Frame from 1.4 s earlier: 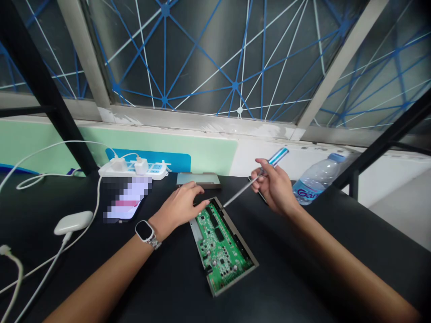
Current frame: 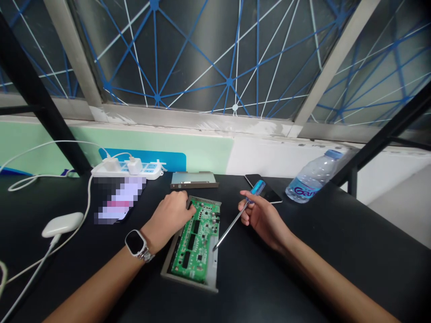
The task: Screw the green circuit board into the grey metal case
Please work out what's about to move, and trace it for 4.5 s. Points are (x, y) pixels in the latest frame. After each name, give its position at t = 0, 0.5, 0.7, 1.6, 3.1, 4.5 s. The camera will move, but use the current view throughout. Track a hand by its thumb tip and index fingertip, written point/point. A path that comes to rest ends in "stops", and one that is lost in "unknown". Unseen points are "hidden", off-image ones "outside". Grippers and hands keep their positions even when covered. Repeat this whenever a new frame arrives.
blue-handled screwdriver: (244, 209) (240, 212) (240, 212) (240, 212) (247, 200) (249, 199)
left hand: (191, 205)/(186, 209) (188, 204)/(183, 204) (186, 204)/(180, 207) (180, 196)/(174, 201) (198, 204)/(193, 210) (199, 198)/(194, 207)
right hand: (247, 192)/(244, 194) (243, 195)/(240, 196) (243, 195)/(240, 197) (242, 197)/(240, 197) (246, 196)/(252, 195) (249, 196)/(254, 195)

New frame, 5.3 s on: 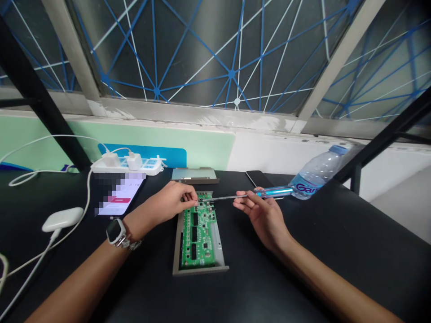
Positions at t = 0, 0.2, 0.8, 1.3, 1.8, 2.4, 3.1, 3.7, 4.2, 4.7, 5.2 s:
blue-handled screwdriver: (249, 196) (249, 194) (198, 143) (189, 152) (189, 153) stops
left hand: (199, 203)/(197, 205) (198, 201)/(197, 206) (193, 192)/(193, 195) (187, 191)/(188, 192) (186, 191)/(187, 193) (193, 185)/(189, 185) (191, 183)/(192, 184) (191, 183)/(195, 184) (193, 182)/(188, 182) (190, 181)/(193, 184) (194, 182)/(189, 183)
right hand: (249, 192)/(254, 192) (248, 190)/(254, 189) (190, 143)/(196, 144) (184, 156)/(189, 157) (184, 158)/(189, 158) (182, 161)/(187, 160) (181, 164)/(186, 160) (184, 169)/(185, 170) (184, 169)/(192, 168) (184, 169)/(182, 167) (182, 168)/(190, 168)

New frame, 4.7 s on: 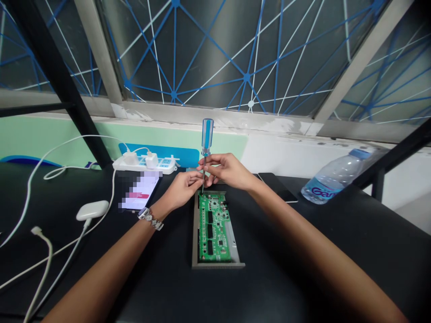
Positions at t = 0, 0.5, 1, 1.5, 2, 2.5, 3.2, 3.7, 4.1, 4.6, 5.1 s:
left hand: (207, 181)/(209, 184) (210, 182)/(205, 183) (209, 181)/(212, 182) (210, 182)/(205, 180) (207, 181)/(207, 182) (207, 181)/(211, 183) (208, 182)/(211, 183) (206, 186)/(209, 185) (200, 198)/(204, 192) (202, 197)/(204, 191) (200, 195)/(202, 189)
right hand: (203, 169)/(200, 167) (201, 168)/(207, 168) (202, 168)/(200, 164) (201, 168)/(203, 170) (201, 169)/(201, 167) (202, 166)/(208, 165) (206, 157)/(216, 160) (206, 157)/(217, 161) (206, 158)/(217, 161) (207, 158)/(219, 162) (206, 155)/(216, 158)

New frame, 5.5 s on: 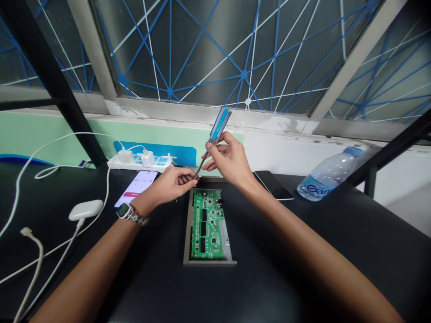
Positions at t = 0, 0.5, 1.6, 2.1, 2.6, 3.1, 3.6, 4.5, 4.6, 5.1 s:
blue-handled screwdriver: (212, 144) (220, 151) (250, 189) (251, 189) (253, 187) (246, 156) (230, 158) (226, 157) stops
left hand: (198, 183)/(199, 185) (174, 199)/(175, 201) (204, 195)/(201, 199) (205, 196)/(202, 199) (207, 199)/(204, 201) (210, 195)/(210, 197) (208, 198)/(212, 192) (224, 185)/(222, 183) (226, 182)/(223, 181) (225, 180)/(227, 187)
right hand: (206, 144)/(212, 147) (218, 144)/(222, 145) (247, 181)/(253, 185) (248, 181)/(255, 186) (251, 179)/(258, 183) (234, 154)/(242, 151) (222, 157)/(224, 148) (219, 158)/(219, 150) (219, 158)/(220, 150) (218, 166)/(218, 159)

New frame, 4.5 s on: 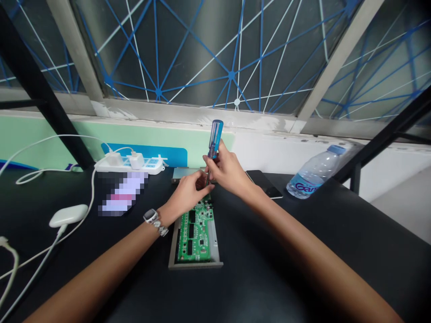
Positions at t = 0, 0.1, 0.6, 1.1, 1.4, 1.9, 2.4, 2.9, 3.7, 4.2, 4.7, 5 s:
right hand: (204, 159)/(206, 150) (204, 159)/(207, 151) (204, 166)/(204, 159) (206, 167)/(206, 169) (205, 167)/(209, 168) (208, 167)/(207, 168) (204, 167)/(211, 166) (207, 169)/(208, 170) (207, 168)/(209, 169) (210, 160)/(210, 158) (208, 159)/(217, 158) (210, 159)/(214, 159)

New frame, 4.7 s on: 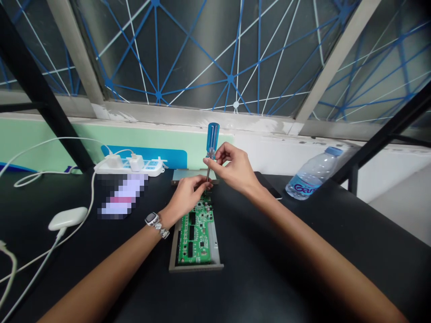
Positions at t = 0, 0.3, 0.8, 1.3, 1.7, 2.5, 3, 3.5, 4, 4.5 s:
blue-handled screwdriver: (210, 159) (209, 159) (209, 159) (210, 159) (211, 157) (211, 150) (223, 136) (241, 225) (237, 233) (237, 233)
grey metal case with green circuit board: (196, 231) (196, 231) (196, 231) (196, 231) (196, 231) (196, 231) (197, 231) (198, 231) (197, 229) (194, 216)
grey metal cover: (192, 174) (192, 174) (192, 174) (192, 174) (192, 174) (192, 174) (192, 174) (192, 174) (193, 174) (207, 158)
left hand: (210, 183)/(214, 184) (210, 183)/(215, 184) (209, 183)/(215, 184) (210, 184)/(215, 184) (197, 194)/(206, 191) (192, 191)/(193, 184) (182, 211)/(182, 196) (183, 211)/(176, 213) (183, 209)/(178, 213) (184, 197)/(177, 186)
right hand: (209, 161)/(218, 160) (210, 161)/(214, 161) (209, 161)/(216, 159) (214, 163)/(214, 162) (213, 163)/(216, 162) (210, 162)/(217, 158) (228, 146)/(234, 144) (231, 205)/(232, 188) (209, 184)/(208, 176) (215, 167)/(215, 161)

